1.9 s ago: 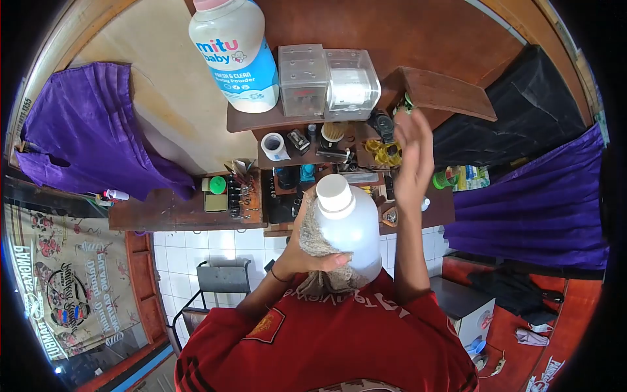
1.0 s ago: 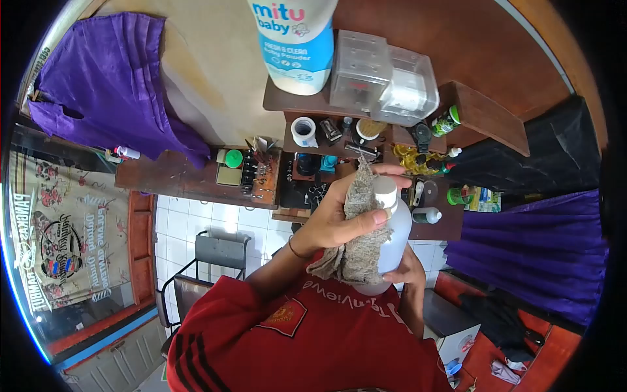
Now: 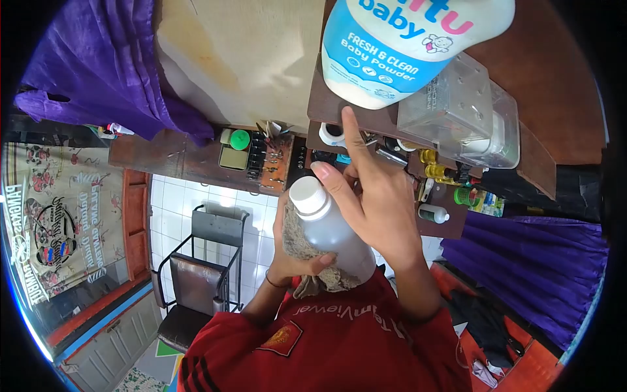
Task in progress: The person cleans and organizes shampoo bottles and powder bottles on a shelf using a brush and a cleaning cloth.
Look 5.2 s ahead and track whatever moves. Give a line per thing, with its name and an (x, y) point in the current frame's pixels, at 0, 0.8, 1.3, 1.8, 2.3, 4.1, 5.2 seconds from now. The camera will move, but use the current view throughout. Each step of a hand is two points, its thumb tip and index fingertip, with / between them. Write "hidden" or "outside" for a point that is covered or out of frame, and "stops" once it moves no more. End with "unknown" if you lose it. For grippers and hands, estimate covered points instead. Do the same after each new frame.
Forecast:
large white bottle with green label: (331, 233) (328, 234) (325, 240) (342, 246) (343, 232) (364, 263) (483, 263)
gray-beige cleaning cloth: (304, 255) (302, 256) (297, 264) (311, 272) (325, 275) (318, 294) (433, 301)
left hand: (331, 257)/(304, 189) (324, 254)/(300, 191) (320, 262)/(296, 191) (335, 276)/(316, 204) (304, 243)/(312, 193) (282, 235)/(320, 197) (458, 265)/(460, 239)
right hand: (319, 171)/(348, 110) (308, 178)/(315, 125) (465, 179)/(369, 160) (491, 211)/(404, 187) (368, 304)/(403, 242) (405, 282)/(411, 232) (483, 295)/(483, 247)

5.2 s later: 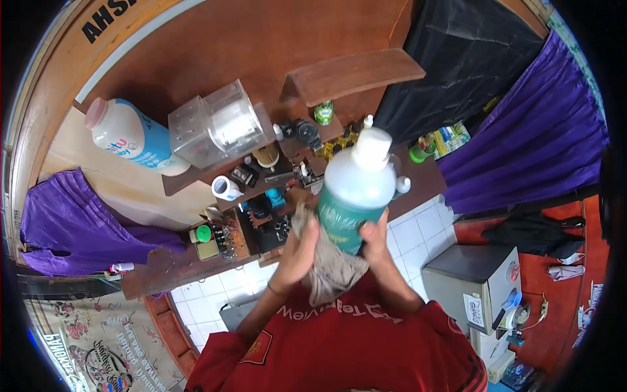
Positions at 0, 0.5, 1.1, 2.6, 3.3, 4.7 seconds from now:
large white bottle with green label: (354, 198) (354, 174) (335, 208) (373, 167) (375, 181) (332, 211)
gray-beige cleaning cloth: (328, 263) (310, 252) (313, 250) (358, 237) (341, 249) (289, 238)
left hand: (314, 218)/(319, 197) (293, 202)/(314, 189) (309, 186)/(318, 163) (379, 226)/(360, 187) (308, 199)/(330, 189) (278, 203)/(278, 176)
right hand: (360, 226)/(354, 184) (364, 202)/(344, 168) (345, 242)/(321, 214) (379, 176)/(377, 156) (388, 201)/(378, 167) (407, 208)/(394, 196)

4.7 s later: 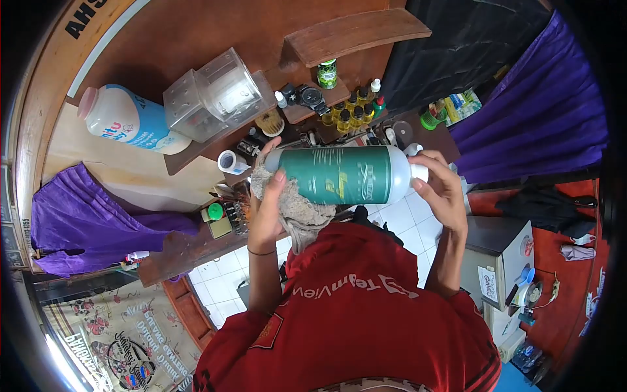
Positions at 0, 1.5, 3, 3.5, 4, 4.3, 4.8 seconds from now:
large white bottle with green label: (341, 175) (298, 168) (292, 164) (286, 171) (291, 180) (287, 182) (285, 185)
gray-beige cleaning cloth: (297, 208) (301, 215) (307, 211) (307, 221) (310, 233) (304, 233) (301, 239)
left hand: (283, 170)/(282, 143) (252, 175)/(261, 151) (240, 172)/(250, 152) (226, 189)/(239, 162) (228, 202)/(241, 163) (238, 211)/(236, 172) (203, 218)/(225, 154)
right hand: (422, 171)/(408, 158) (380, 186)/(359, 186) (368, 182)/(359, 163) (363, 196)/(374, 156) (391, 171)/(374, 166) (373, 199)/(371, 177) (367, 216)/(378, 177)

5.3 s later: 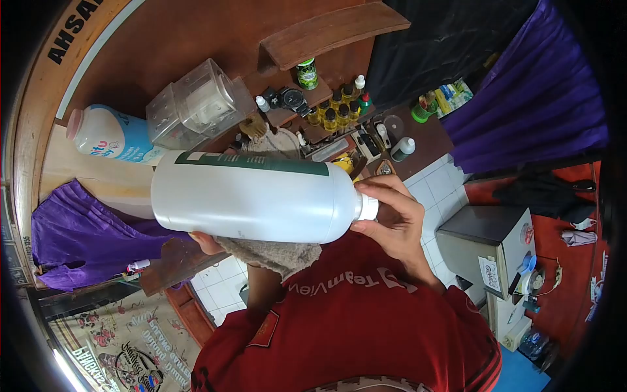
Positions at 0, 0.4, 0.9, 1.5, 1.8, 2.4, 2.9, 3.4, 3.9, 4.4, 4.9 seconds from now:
large white bottle with green label: (257, 197) (259, 195) (251, 209) (258, 196) (261, 185) (247, 185) (245, 187) (241, 181) (230, 177) (239, 170) (246, 168)
gray-beige cleaning cloth: (277, 255) hidden hidden hidden hidden hidden (290, 242) (299, 239) (299, 235) (306, 234) (324, 238)
right hand: (352, 228)/(358, 185) (353, 220)/(362, 174) (351, 229)/(359, 184) (366, 204)/(357, 176) (360, 200)/(355, 174) (338, 211)/(344, 165) (338, 211)/(340, 177) (332, 212)/(338, 181) (335, 210)/(336, 178) (334, 211)/(341, 185) (339, 221)/(347, 192)

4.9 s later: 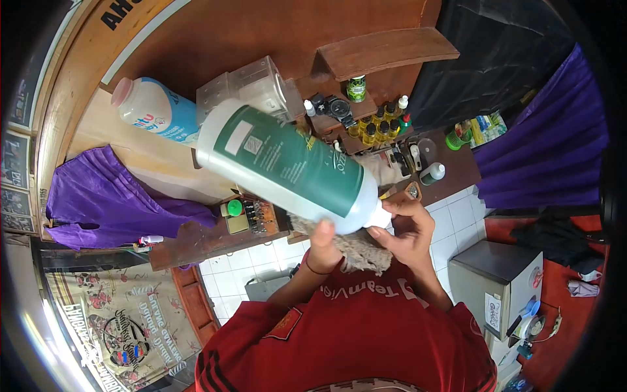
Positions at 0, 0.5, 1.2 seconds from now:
large white bottle with green label: (290, 168) (378, 185) (381, 215)
gray-beige cleaning cloth: (353, 247) (312, 234) (352, 256)
left hand: (324, 224)/(343, 186) (297, 214)/(294, 145) (339, 179)/(359, 172)
right hand: (368, 233)/(381, 208) (466, 195)/(459, 175) (368, 220)/(407, 153)

